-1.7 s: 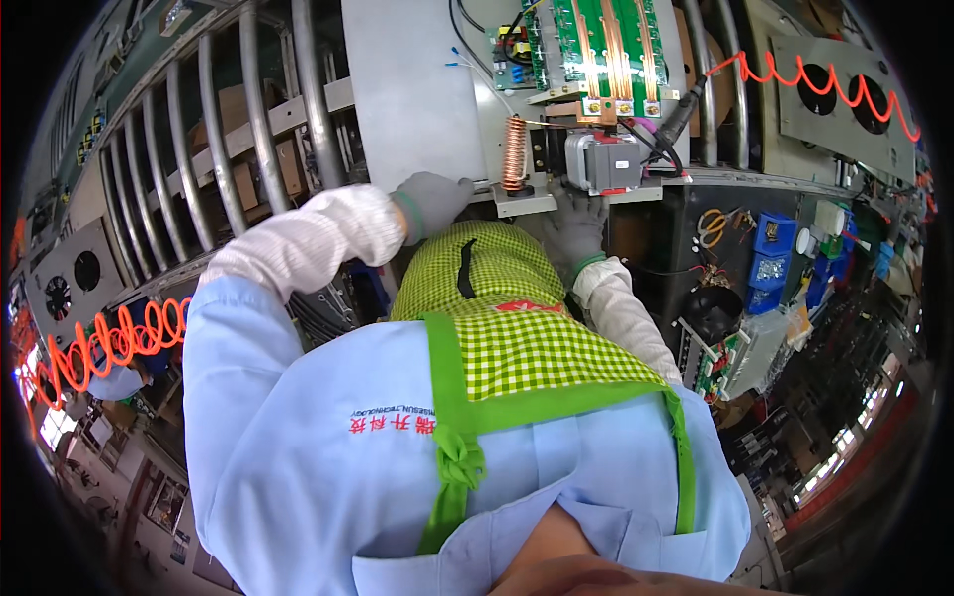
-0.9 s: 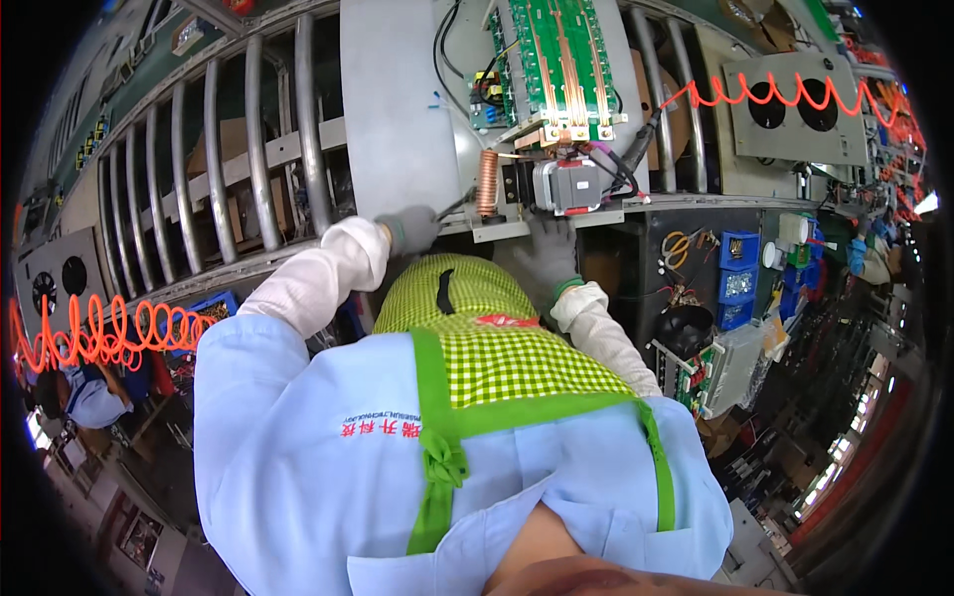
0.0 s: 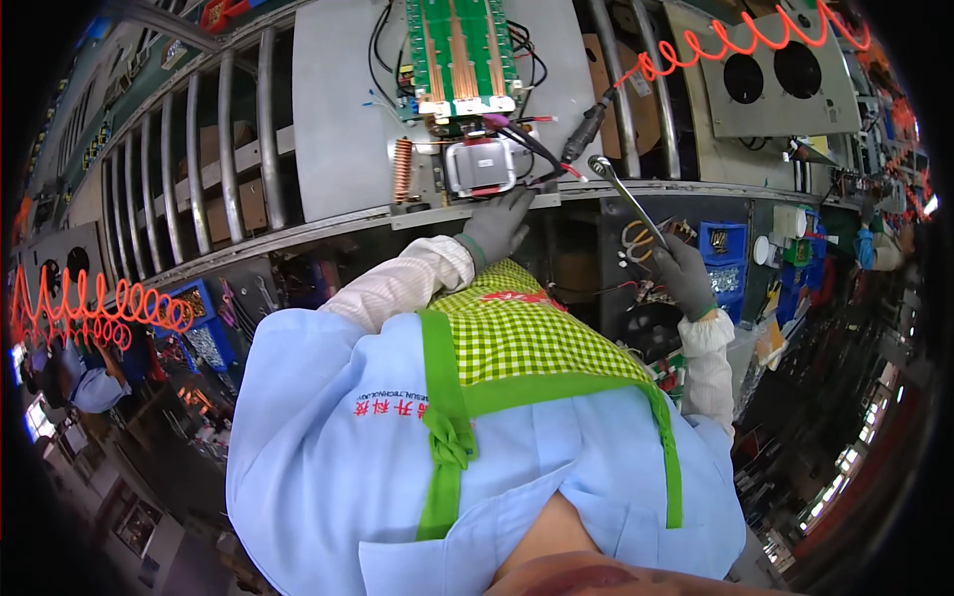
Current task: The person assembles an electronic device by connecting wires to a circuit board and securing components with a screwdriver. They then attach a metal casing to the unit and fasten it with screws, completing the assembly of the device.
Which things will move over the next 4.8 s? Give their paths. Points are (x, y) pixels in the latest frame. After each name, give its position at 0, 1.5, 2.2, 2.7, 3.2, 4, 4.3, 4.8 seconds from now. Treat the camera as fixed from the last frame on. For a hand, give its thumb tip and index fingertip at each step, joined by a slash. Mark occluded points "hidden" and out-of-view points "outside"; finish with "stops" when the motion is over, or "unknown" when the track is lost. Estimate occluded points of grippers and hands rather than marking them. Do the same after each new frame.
steel wrench: (632, 206) (559, 188) (556, 191) (459, 182) hidden hidden hidden hidden
device chassis with green circuit board and fan panel: (462, 72) (410, 81) (412, 55) (431, 40) stops
left hand: (522, 232)/(526, 196) (504, 222)/(492, 189) (518, 225)/(498, 180) (479, 215)/(482, 184) (270, 311)/(272, 308) (533, 337)/(535, 325) (568, 399)/(587, 401) (578, 392)/(587, 401)
right hand: (656, 250)/(652, 245) (572, 192)/(577, 186) (569, 203)/(573, 201) (485, 247)/(476, 228) (439, 297)/(444, 279) (492, 407)/(490, 406) (488, 399)/(487, 399) (590, 358)/(583, 353)

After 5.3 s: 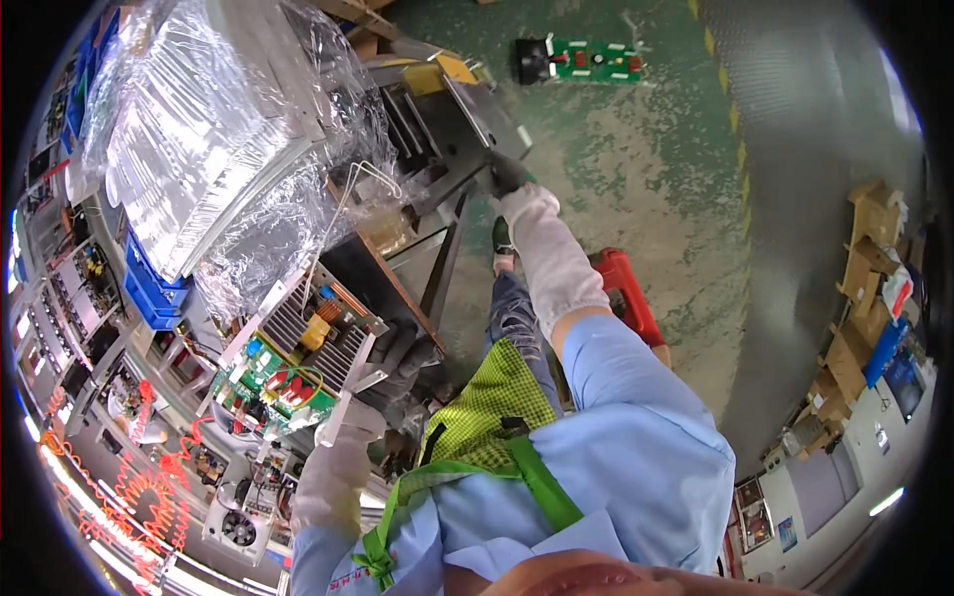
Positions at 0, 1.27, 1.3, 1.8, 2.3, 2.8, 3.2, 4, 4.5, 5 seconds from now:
device chassis with green circuit board and fan panel: (256, 495) (256, 495) (256, 495) (256, 495) (256, 495) (256, 495) (259, 486) (271, 486) (274, 510) (284, 522)
metal cover plate with yellow pads: (480, 113) outside outside (266, 549) (273, 513) (271, 471) (273, 473) (273, 462) (269, 465) (263, 512)
left hand: (411, 356)/(416, 354) outside outside (306, 576)/(299, 561) (296, 535)/(309, 531) (220, 483)/(212, 483) (216, 472)/(212, 472) (287, 502)/(275, 497) (276, 523)/(273, 517) (288, 532)/(280, 526)
right hand: (497, 166)/(500, 167) outside outside (205, 533)/(195, 513) (219, 490)/(215, 474) (230, 480)/(231, 465) (235, 479)/(238, 468) (231, 473)/(231, 459) (227, 482)/(225, 467) (211, 493)/(209, 480)

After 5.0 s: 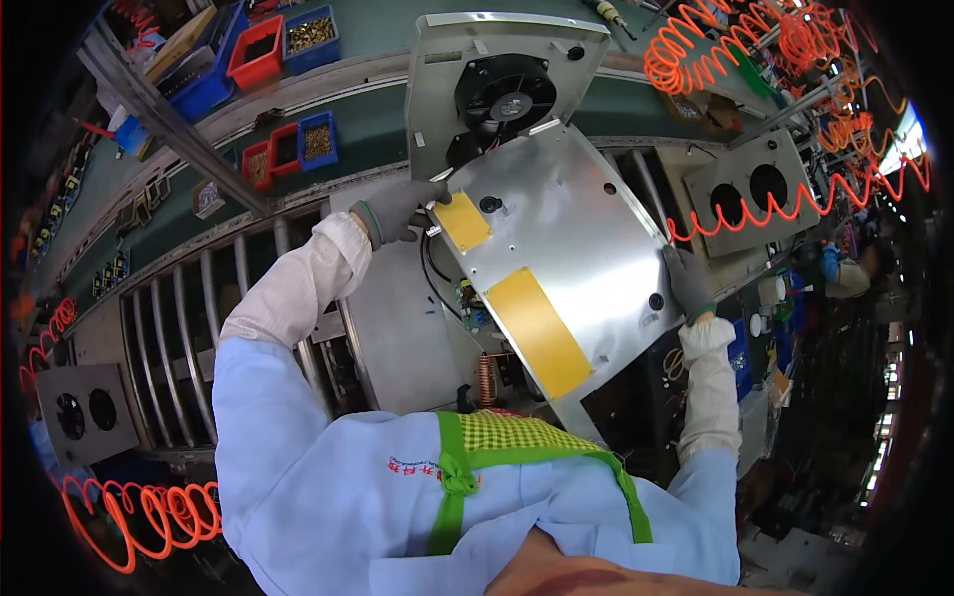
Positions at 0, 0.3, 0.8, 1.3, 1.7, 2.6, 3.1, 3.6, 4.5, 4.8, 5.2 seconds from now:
black power lead with white connector: (423, 261) (423, 261) (423, 261) (423, 261) (423, 261) (422, 227) (432, 226) (456, 205) (498, 169) (494, 166) (494, 154)
left hand: (437, 223)/(443, 202) (439, 203)/(449, 176) (462, 187)/(470, 190) (462, 163)/(469, 172) (460, 209)/(446, 172) (427, 179)/(436, 169) (435, 184)/(436, 177) (479, 189)/(483, 187) (480, 187)/(487, 185) (467, 180)/(476, 175) (463, 173)/(475, 169)
right hand: (669, 252)/(667, 258) (660, 246)/(659, 253) (656, 242)/(658, 250) (648, 249)/(649, 255) (644, 240)/(651, 239) (429, 171)/(436, 164) (518, 157)/(522, 143) (530, 173)/(535, 162) (490, 193)/(503, 169) (495, 176)/(502, 158) (507, 144)/(506, 145)

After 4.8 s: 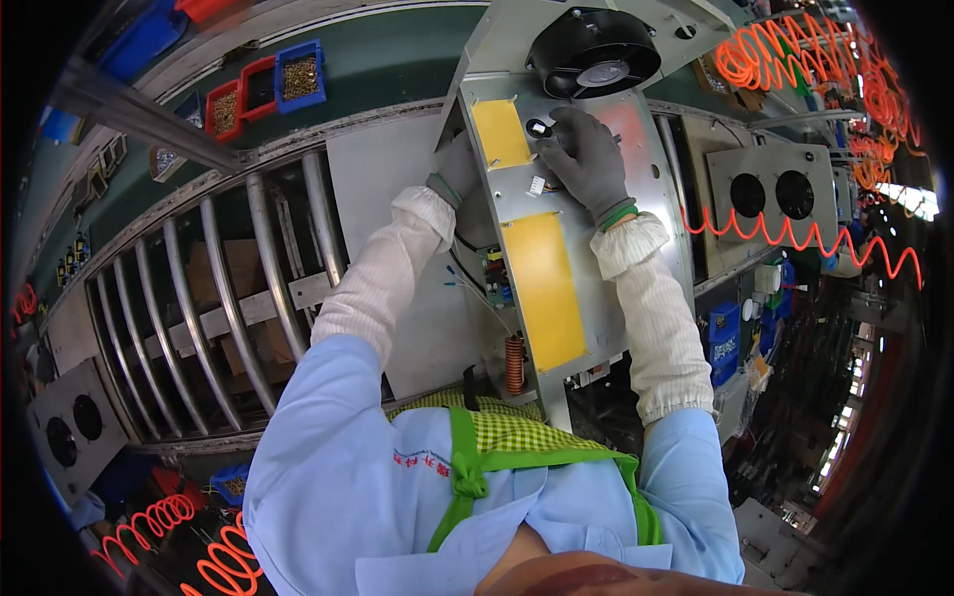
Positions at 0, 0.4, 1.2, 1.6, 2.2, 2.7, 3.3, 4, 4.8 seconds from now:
metal cover plate with yellow pads: (581, 238) (581, 238) (581, 238) (572, 205) (590, 229) (615, 269) (614, 279) (578, 220) (596, 236)
black fan cable with white connector: (549, 188) (549, 188) (489, 82) (481, 102) (473, 87) (473, 87) (473, 87) hidden hidden
black power lead with white connector: (540, 130) (547, 121) (525, 124) (514, 126) (561, 209) hidden hidden hidden hidden
left hand: (494, 135)/(504, 129) (492, 129)/(506, 124) (568, 146)/(574, 119) (442, 118)/(430, 94) (540, 395)/(554, 379) (546, 403)/(545, 385) (530, 382)/(553, 366) (491, 319)/(478, 302) (462, 330)/(457, 310)
right hand: (545, 146)/(554, 124) (563, 107)/(556, 106) (717, 222)/(705, 193) (698, 311)/(701, 288) (672, 330)/(668, 317) (571, 353)/(566, 328) (624, 364)/(626, 329) (651, 327)/(656, 311) (676, 356)/(692, 330)

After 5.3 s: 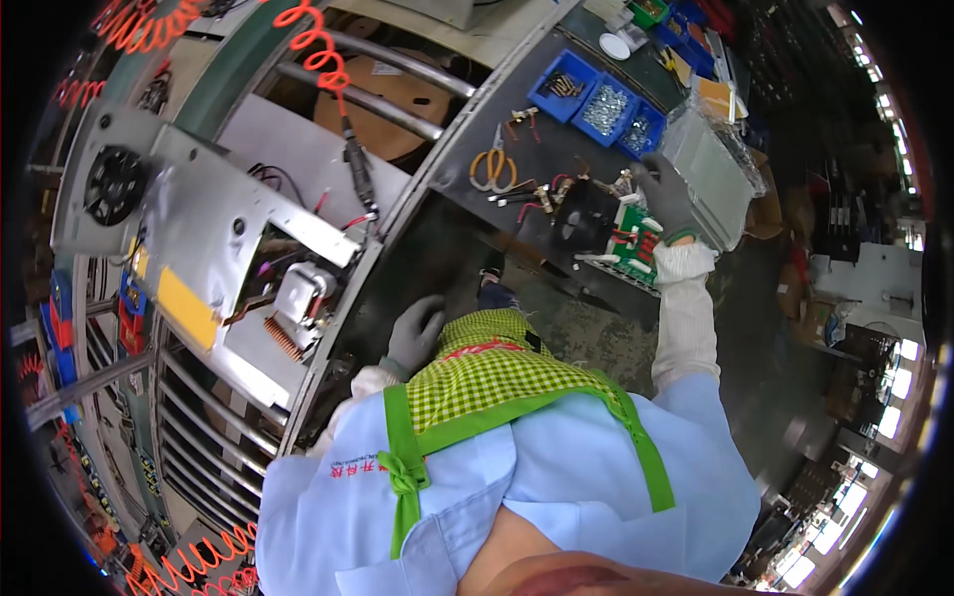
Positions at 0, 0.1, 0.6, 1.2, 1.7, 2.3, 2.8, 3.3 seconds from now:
brass shunt with copper bracket and red wire: (522, 118) (522, 118) (522, 118) (539, 128) (548, 89) (542, 111) (570, 131) (509, 145)
brass-coloured bolt: hidden hidden hidden (557, 87) hidden hidden (614, 146) hidden
left hand: (441, 317)/(440, 302) (486, 272)/(487, 258) (519, 128)/(518, 111) (539, 134)/(534, 123) (541, 79)/(550, 82) (555, 114)/(558, 116) (552, 119)/(576, 128) (484, 132)/(524, 150)
right hand: (633, 168)/(643, 159) (647, 148)/(655, 141) (582, 101)/(578, 89) (565, 82)/(562, 81) (597, 127)/(599, 119) (598, 118)/(597, 120) (604, 138)/(601, 125) (632, 136)/(631, 138)

